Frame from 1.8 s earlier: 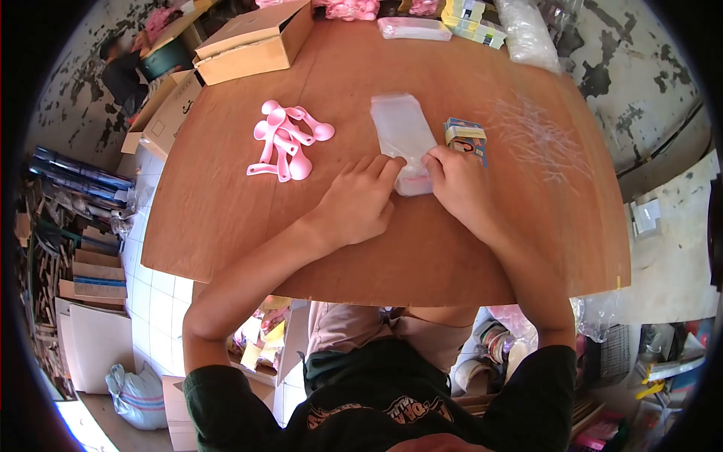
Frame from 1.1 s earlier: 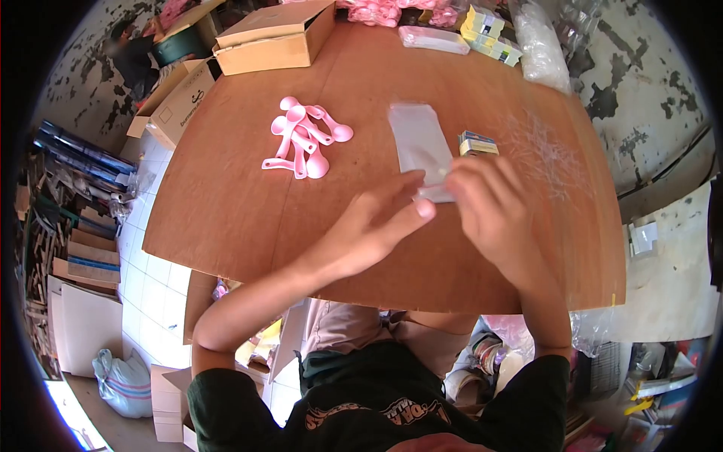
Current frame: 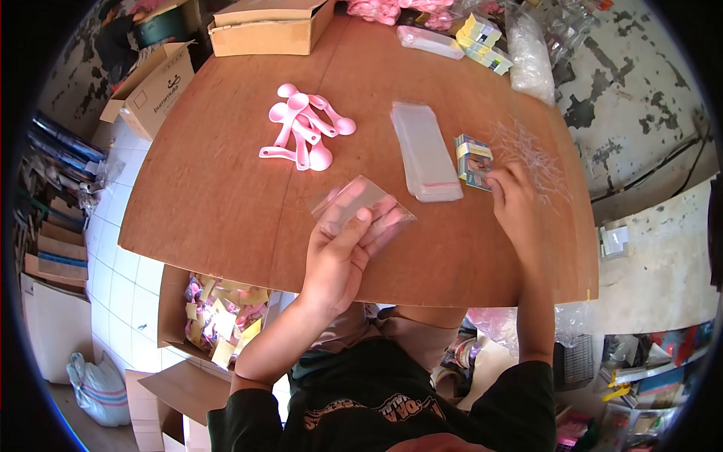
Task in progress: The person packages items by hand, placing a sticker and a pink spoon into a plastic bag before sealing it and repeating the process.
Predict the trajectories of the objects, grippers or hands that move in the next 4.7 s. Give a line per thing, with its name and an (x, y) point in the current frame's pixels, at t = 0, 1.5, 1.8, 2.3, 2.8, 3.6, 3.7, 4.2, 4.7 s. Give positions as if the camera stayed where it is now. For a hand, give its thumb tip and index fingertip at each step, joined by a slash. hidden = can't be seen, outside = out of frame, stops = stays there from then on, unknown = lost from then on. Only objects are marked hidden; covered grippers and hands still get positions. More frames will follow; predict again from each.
clear plastic bag: (364, 211) (353, 204) (368, 207) (381, 215) (390, 232) (384, 231) (380, 232) (368, 238) (283, 249)
blue illustrated sticker card: (476, 162) (410, 226) (395, 221) (393, 221) (382, 226) (376, 223) (371, 225) (358, 224) (251, 228)
left hand: (362, 211)/(364, 184) (369, 200)/(363, 174) (388, 213)/(392, 193) (399, 228)/(406, 213) (384, 216)/(390, 185) (380, 220)/(391, 190) (365, 212)/(381, 187) (369, 226)/(381, 199) (246, 225)/(255, 195)
right hand: (494, 180)/(496, 173) (432, 263)/(439, 254) (425, 257)/(430, 248) (431, 252)/(441, 236) (419, 253)/(434, 232) (414, 256)/(422, 227) (410, 259)/(421, 229) (403, 261)/(410, 244) (342, 139)/(336, 123)

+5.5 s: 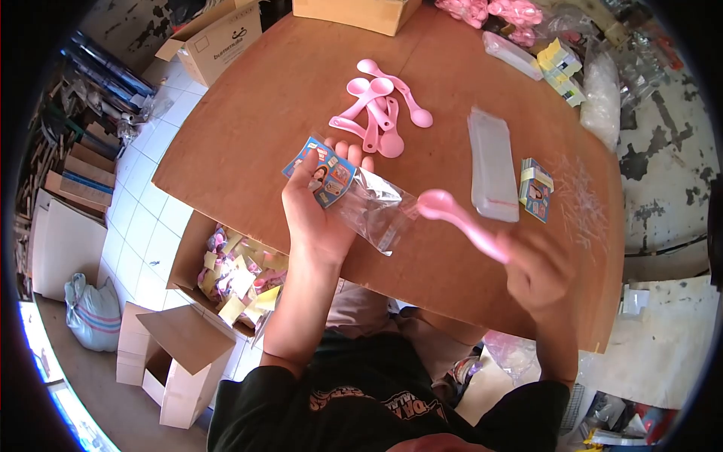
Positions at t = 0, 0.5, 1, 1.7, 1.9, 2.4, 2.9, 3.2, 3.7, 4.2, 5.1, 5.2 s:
clear plastic bag: (356, 195) (409, 222) (458, 246) (504, 244) (498, 263) (503, 287) (480, 213) (489, 215) (510, 237) (496, 250) (470, 259) (470, 259)
blue illustrated sticker card: (321, 172) (373, 192) (435, 217) (486, 285) (466, 302) (468, 278) (469, 250) (474, 252) (497, 262) (487, 272) (462, 277) (461, 278)
pink plastic spoon: (465, 225) (441, 257) (464, 252) (477, 260) (481, 262) (465, 247) (448, 230) (455, 226) (487, 229) (481, 229) (462, 233) (461, 233)
left hand: (310, 152)/(329, 141) (366, 172)/(390, 162) (406, 184)/(439, 184) (505, 246)/(502, 198) (490, 236)/(498, 224) (485, 265)/(505, 246) (445, 210)/(443, 166) (454, 202)/(454, 170) (502, 205)/(510, 196) (488, 213)/(497, 202) (452, 218)/(471, 220) (452, 218)/(471, 221)
right hand: (510, 246)/(504, 237) (472, 289)/(478, 285) (498, 280)/(503, 271) (547, 237)/(535, 225) (538, 242)/(535, 224) (536, 248)/(542, 245) (603, 185)/(601, 185) (585, 206)/(584, 191) (524, 252)/(524, 217) (534, 231)/(530, 216) (510, 237)/(504, 237) (510, 237)/(502, 236)

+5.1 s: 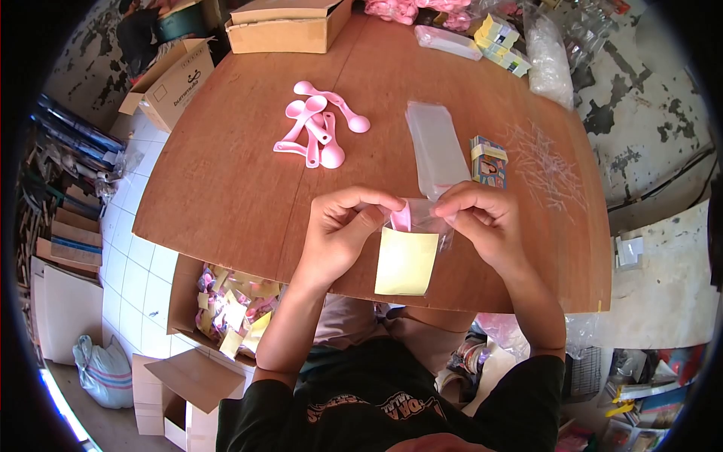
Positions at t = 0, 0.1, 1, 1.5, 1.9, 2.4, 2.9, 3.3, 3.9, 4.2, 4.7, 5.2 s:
clear plastic bag: (437, 148) (437, 148) (437, 148) (438, 152) (438, 152) (365, 209) (357, 205) (349, 200) (345, 200) (350, 201) (366, 199) (386, 217)
blue illustrated sticker card: (489, 163) (489, 163) (489, 163) (489, 163) (489, 163) (489, 163) (492, 166) (449, 232) (430, 226) (426, 228) (403, 222) (394, 212)
left hand: (382, 208)/(399, 205) (381, 208)/(399, 206) (344, 339)/(357, 327) (357, 367)/(358, 352) (403, 289)/(412, 265) (369, 211)/(386, 193) (370, 202)/(361, 172) (374, 197)/(356, 165) (376, 194)/(353, 163) (379, 195)/(355, 165) (397, 205)/(380, 168) (421, 242)/(421, 206)
right hand: (450, 213)/(441, 214) (451, 213)/(439, 213) (445, 234)/(447, 222) (449, 170)/(452, 169) (462, 170)/(460, 168) (461, 210)/(464, 200) (512, 186)/(515, 177) (486, 254)/(485, 244) (445, 267)/(451, 257) (442, 269)/(449, 260) (440, 262)/(453, 237) (425, 251)/(448, 224)

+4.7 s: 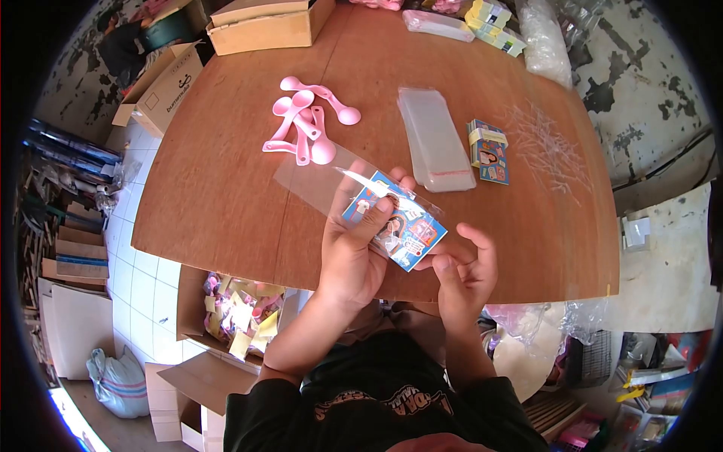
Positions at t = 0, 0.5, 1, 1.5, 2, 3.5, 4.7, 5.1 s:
clear plastic bag: (356, 197) (379, 215) (379, 229) (379, 233) (356, 235) (302, 201) (430, 218) (441, 249)
blue illustrated sticker card: (394, 221) (385, 211) (391, 233) (372, 229) (337, 225) (270, 184) (432, 264) (425, 295)
pink plastic spoon: (333, 101) (333, 101) (333, 101) (333, 101) (333, 101) (398, 207) hidden hidden
left hand: (388, 202)/(370, 162) (417, 238)/(416, 200) (382, 219)/(378, 179) (381, 215)/(392, 182) (371, 228)/(384, 191) (259, 163)/(277, 149) (431, 205)/(418, 158) (419, 223)/(427, 202)
right hand: (439, 258)/(452, 231) (423, 247)/(446, 217) (430, 251)/(427, 237) (413, 256)/(407, 257) (414, 247)/(435, 228) (419, 214)/(424, 200) (465, 194)/(464, 188) (459, 206)/(458, 194)

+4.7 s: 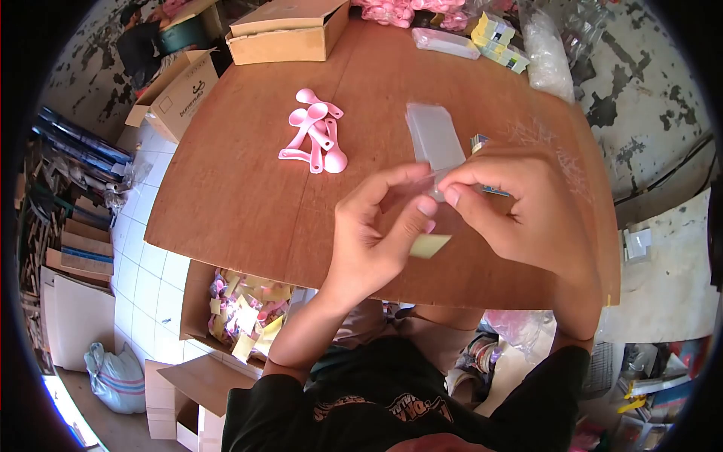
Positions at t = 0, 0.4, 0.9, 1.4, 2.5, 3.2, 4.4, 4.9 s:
clear plastic bag: (429, 215) (438, 241) (445, 241) (407, 218) (428, 217) (409, 233) (391, 267) hidden
blue illustrated sticker card: (428, 245) (421, 268) (421, 276) (400, 248) (420, 239) (408, 248) (391, 279) hidden
pink plastic spoon: hidden hidden (427, 257) (400, 226) (422, 222) (410, 219) (397, 239) hidden
left hand: (431, 206)/(421, 166) (421, 222)/(428, 204) (428, 235)/(445, 215) (390, 200)/(385, 174) (422, 197)/(415, 176) (394, 211)/(398, 197) (375, 270)/(368, 231) (258, 324)/(258, 306)
right hand: (460, 195)/(460, 190) (455, 206)/(454, 194) (502, 185)/(495, 187) (548, 163)/(546, 158) (497, 195)/(493, 167) (431, 211)/(422, 204) (419, 271)/(419, 244) (497, 155)/(496, 149)

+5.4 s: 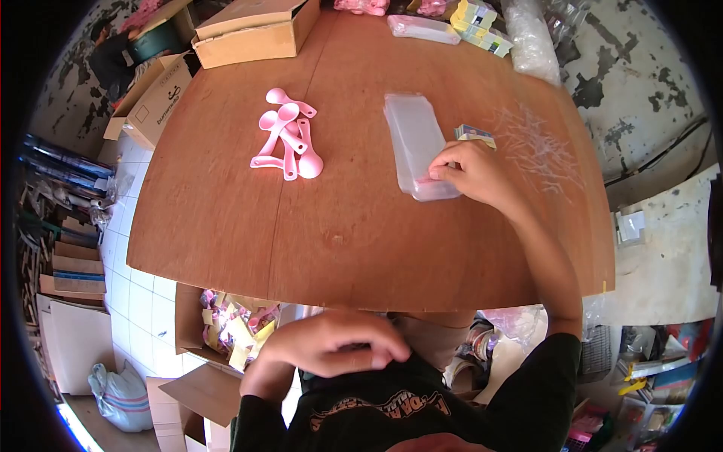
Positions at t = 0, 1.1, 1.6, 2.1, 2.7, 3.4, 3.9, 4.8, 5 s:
clear plastic bag: (419, 147) (364, 204) (363, 211) (358, 211) (351, 213) (334, 218) (362, 220) (372, 242) (374, 248)
blue illustrated sticker card: (476, 137) (478, 153) (475, 152) (449, 228) (400, 251) (371, 259) (380, 239) (362, 240) (365, 252)
left hand: (382, 361)/(405, 348) (367, 211)/(370, 184) (367, 214)/(362, 183) (362, 205)/(354, 176) (361, 212)/(347, 179) (334, 211)/(322, 178) (371, 214)/(379, 192) (362, 238)/(373, 198) (351, 228)/(360, 191)
right hand: (437, 173)/(437, 170) (489, 188)/(486, 172) (492, 172)/(492, 164) (474, 259)/(475, 247) (410, 288)/(414, 277) (395, 293)/(397, 284) (405, 278)/(407, 268) (401, 263)/(409, 237) (401, 265)/(400, 245)

